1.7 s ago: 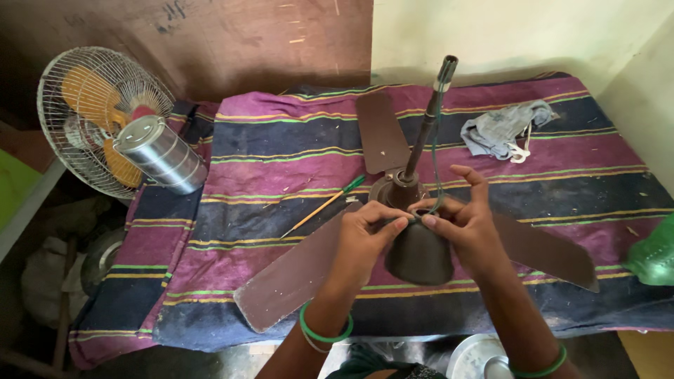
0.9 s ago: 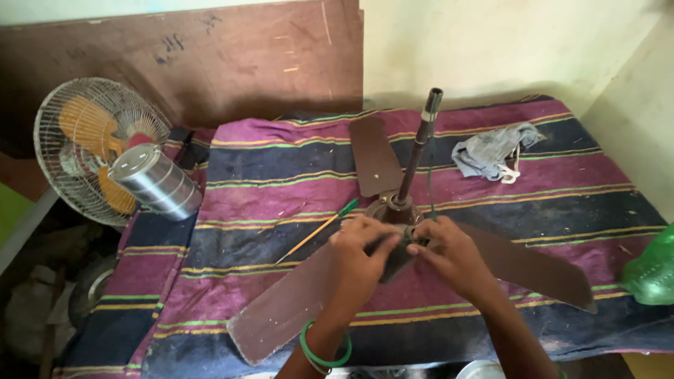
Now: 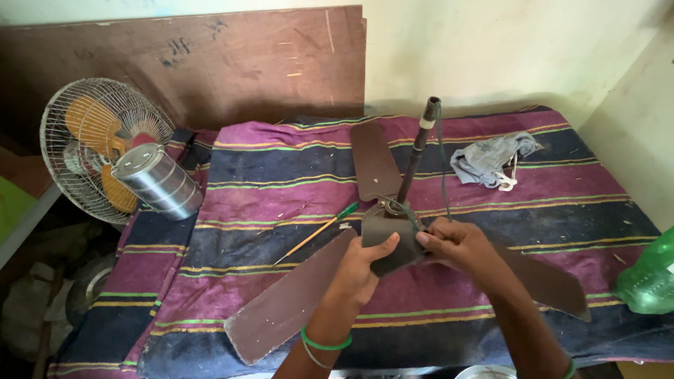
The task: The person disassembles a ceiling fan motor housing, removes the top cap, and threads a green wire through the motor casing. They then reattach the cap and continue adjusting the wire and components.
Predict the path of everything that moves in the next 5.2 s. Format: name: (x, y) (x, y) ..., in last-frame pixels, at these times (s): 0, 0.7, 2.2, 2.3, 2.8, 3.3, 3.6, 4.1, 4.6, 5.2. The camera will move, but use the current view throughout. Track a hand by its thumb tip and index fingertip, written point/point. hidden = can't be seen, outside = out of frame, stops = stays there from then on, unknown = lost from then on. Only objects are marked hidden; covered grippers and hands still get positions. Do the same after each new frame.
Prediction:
dark brown fan canopy cup: (390, 240) (374, 230) (371, 195) (377, 193) (383, 215) (364, 204) (355, 195) (407, 238) (407, 246) (393, 232)
green electrical wire: (447, 208) (448, 208) (431, 201) (435, 199) (435, 194) (434, 198) (439, 199) (421, 193) (417, 193) (399, 184)
left hand: (394, 236)/(401, 228) (364, 221)/(377, 212) (373, 214)/(385, 208) (377, 213)/(383, 202) (364, 222)/(373, 187) (341, 197)/(359, 189) (331, 193)/(358, 183) (376, 220)/(390, 195) (360, 212)/(379, 209) (351, 235)/(371, 222)
right hand: (424, 234)/(434, 251) (437, 236)/(435, 230) (426, 234)/(427, 231) (433, 238)/(434, 236) (425, 235)/(425, 215) (424, 228)/(424, 213) (412, 233)/(414, 217) (404, 244)/(415, 222) (415, 249)/(428, 225) (428, 246)/(417, 221)

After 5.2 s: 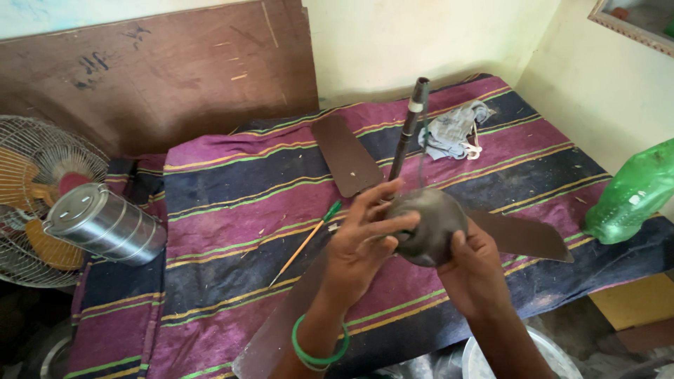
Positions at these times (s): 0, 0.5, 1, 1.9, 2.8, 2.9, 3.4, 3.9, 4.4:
dark brown fan canopy cup: (427, 225) (448, 228) (530, 203) (627, 187) (543, 203) (539, 203) (537, 196) (551, 134) (483, 57)
green electrical wire: (421, 174) (438, 170) (428, 174) (427, 153) (450, 182) (450, 181) (444, 170) (621, 109) (606, 50)
left hand: (394, 241)/(410, 222) (405, 214)/(429, 178) (461, 228)/(473, 217) (456, 216)/(458, 207) (547, 252)/(504, 181) (543, 241)/(500, 185) (547, 237)/(506, 176) (565, 179)/(536, 91) (503, 89)/(456, 31)
right hand: (460, 230)/(435, 207) (501, 214)/(470, 204) (596, 216)/(559, 191) outside/(663, 186) (596, 214)/(552, 194) (591, 201)/(552, 186) (543, 203)/(532, 194) (671, 96)/(660, 103) outside

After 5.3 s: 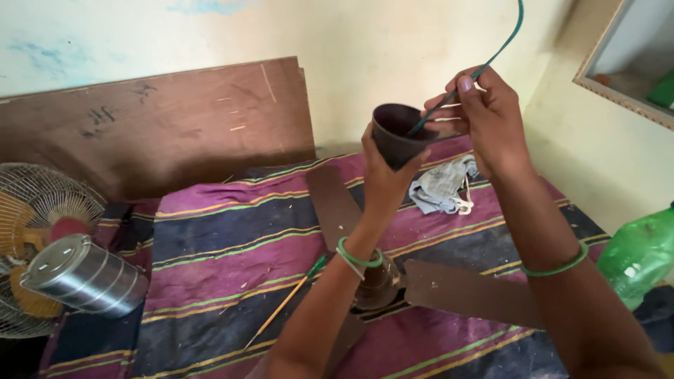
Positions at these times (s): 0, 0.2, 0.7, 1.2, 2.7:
dark brown fan canopy cup: (401, 134) (400, 144) (392, 142) (384, 172) (373, 210)
green electrical wire: (474, 77) (471, 82) (482, 111) (473, 138) (417, 208)
left hand: (427, 154)/(378, 120) (417, 171)/(377, 141) (424, 170)/(363, 126) (407, 188)/(371, 161) (381, 230)/(359, 207)
right hand: (468, 78)/(453, 89) (475, 72)/(458, 88) (413, 130)/(403, 136) (395, 139)/(387, 149) (368, 232)/(388, 190)

